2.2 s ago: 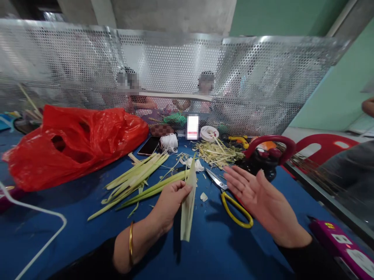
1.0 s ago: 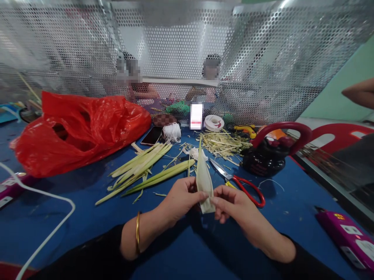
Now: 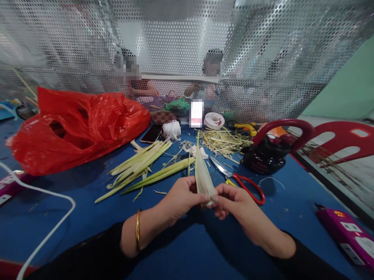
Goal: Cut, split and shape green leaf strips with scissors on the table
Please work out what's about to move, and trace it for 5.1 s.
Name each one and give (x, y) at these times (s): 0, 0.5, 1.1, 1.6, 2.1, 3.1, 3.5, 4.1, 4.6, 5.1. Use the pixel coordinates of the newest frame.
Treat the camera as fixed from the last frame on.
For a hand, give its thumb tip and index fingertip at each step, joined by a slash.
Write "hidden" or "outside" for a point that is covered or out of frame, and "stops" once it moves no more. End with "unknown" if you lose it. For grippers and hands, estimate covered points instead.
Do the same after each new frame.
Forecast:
pale green tapered leaf: (203, 175) (203, 175) (203, 176) (205, 178) (206, 180) (210, 178) (212, 188) (211, 188) (211, 187) (210, 203)
left hand: (214, 200)/(213, 191) (216, 204)/(214, 193) (216, 207)/(216, 198) (219, 212)/(216, 200) (217, 215)/(214, 202) (220, 201)/(216, 197) (222, 203)/(217, 205) (220, 199)/(219, 199) (219, 197)/(213, 200) (222, 196)/(215, 202)
right hand: (209, 195)/(214, 201) (208, 197)/(214, 204) (207, 198)/(214, 206) (208, 202)/(212, 211) (209, 206)/(211, 214) (214, 195)/(209, 205) (210, 191)/(210, 201) (214, 196)/(208, 203) (216, 193)/(219, 206) (209, 196)/(212, 207)

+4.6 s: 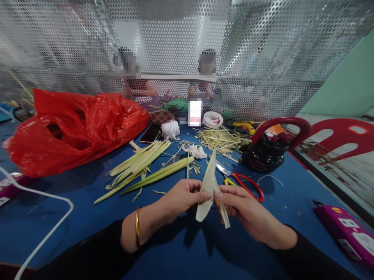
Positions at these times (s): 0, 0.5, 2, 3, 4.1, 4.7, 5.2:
pale green tapered leaf: (209, 186) (209, 201) (199, 206) (201, 212) (192, 214) (188, 209) (186, 208)
narrow pale green leaf strip: hidden hidden hidden hidden hidden (213, 234) (238, 252)
left hand: (218, 196)/(211, 199) (220, 195)/(213, 201) (211, 185)/(204, 193) (218, 196)/(209, 202) (218, 189)/(208, 200) (211, 185)/(204, 194) (206, 182)/(201, 191)
right hand: (214, 192)/(217, 204) (208, 195)/(210, 206) (213, 196)/(215, 209) (212, 190)/(214, 198) (207, 196)/(214, 208) (212, 200)/(218, 212) (237, 246)/(236, 244)

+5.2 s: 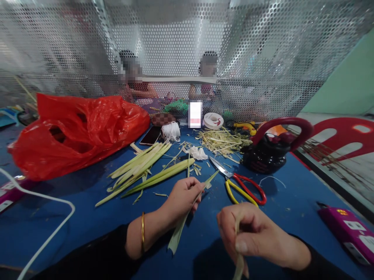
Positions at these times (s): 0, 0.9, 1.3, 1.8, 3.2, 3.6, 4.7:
pale green tapered leaf: (188, 210) (191, 199) (197, 197) (208, 187) (203, 172) (203, 173) (198, 180)
narrow pale green leaf strip: (239, 257) (202, 173) stops
left hand: (207, 184)/(202, 193) (197, 171)/(196, 177) (194, 171)/(194, 175) (223, 203)/(207, 197) (218, 203)/(213, 193) (218, 206)/(213, 196) (216, 205)/(213, 197)
right hand: (239, 250)/(238, 248) (189, 224)/(199, 220) (196, 213)/(203, 220) (204, 202)/(213, 208) (208, 193)/(214, 204) stops

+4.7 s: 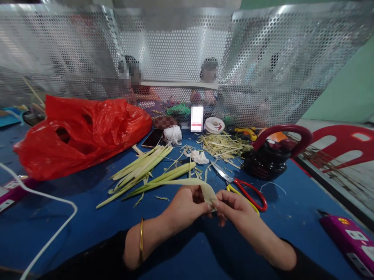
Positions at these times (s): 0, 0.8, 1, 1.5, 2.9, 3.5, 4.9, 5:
pale green tapered leaf: (200, 184) (205, 191) (206, 190) (209, 191) (211, 193) (214, 199) (214, 208) (213, 208)
left hand: (217, 210)/(215, 202) (216, 204)/(213, 198) (218, 210)/(214, 197) (217, 212)/(215, 200) (217, 209)/(210, 200) (216, 202)/(210, 204) (223, 199)/(215, 206) (222, 198)/(214, 206)

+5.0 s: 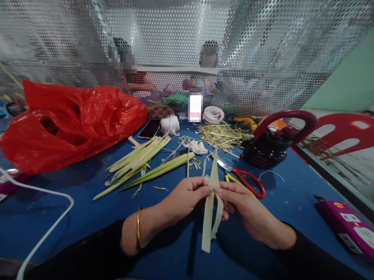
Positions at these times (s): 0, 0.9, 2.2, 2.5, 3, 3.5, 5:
pale green tapered leaf: (211, 197) (212, 206) (209, 210) (209, 216) (197, 214) (196, 222) (189, 203)
left hand: (220, 187)/(212, 195) (224, 194)/(211, 201) (222, 195)/(212, 202) (222, 190)/(212, 203) (216, 189)/(210, 202) (218, 188)/(211, 201) (208, 170)/(205, 183)
right hand: (213, 188)/(212, 198) (211, 185)/(216, 198) (213, 184)/(222, 198) (210, 190)/(214, 201) (214, 183)/(220, 195) (211, 189)/(218, 201) (222, 190)/(227, 202)

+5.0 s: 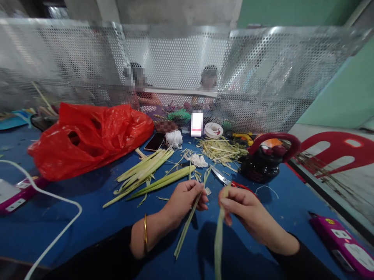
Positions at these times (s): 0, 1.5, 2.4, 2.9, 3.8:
pale green tapered leaf: (192, 213) (188, 167) (189, 177) (193, 171) (193, 176)
narrow pale green leaf strip: (219, 232) (211, 169) stops
left hand: (209, 183)/(206, 195) (187, 168)/(193, 169) (191, 168)/(196, 169) (202, 177)/(203, 175) (206, 189)/(202, 182)
right hand: (221, 201)/(226, 212) (189, 193)/(194, 204) (195, 189)/(198, 193) (200, 184)/(202, 193) (202, 180)/(206, 189)

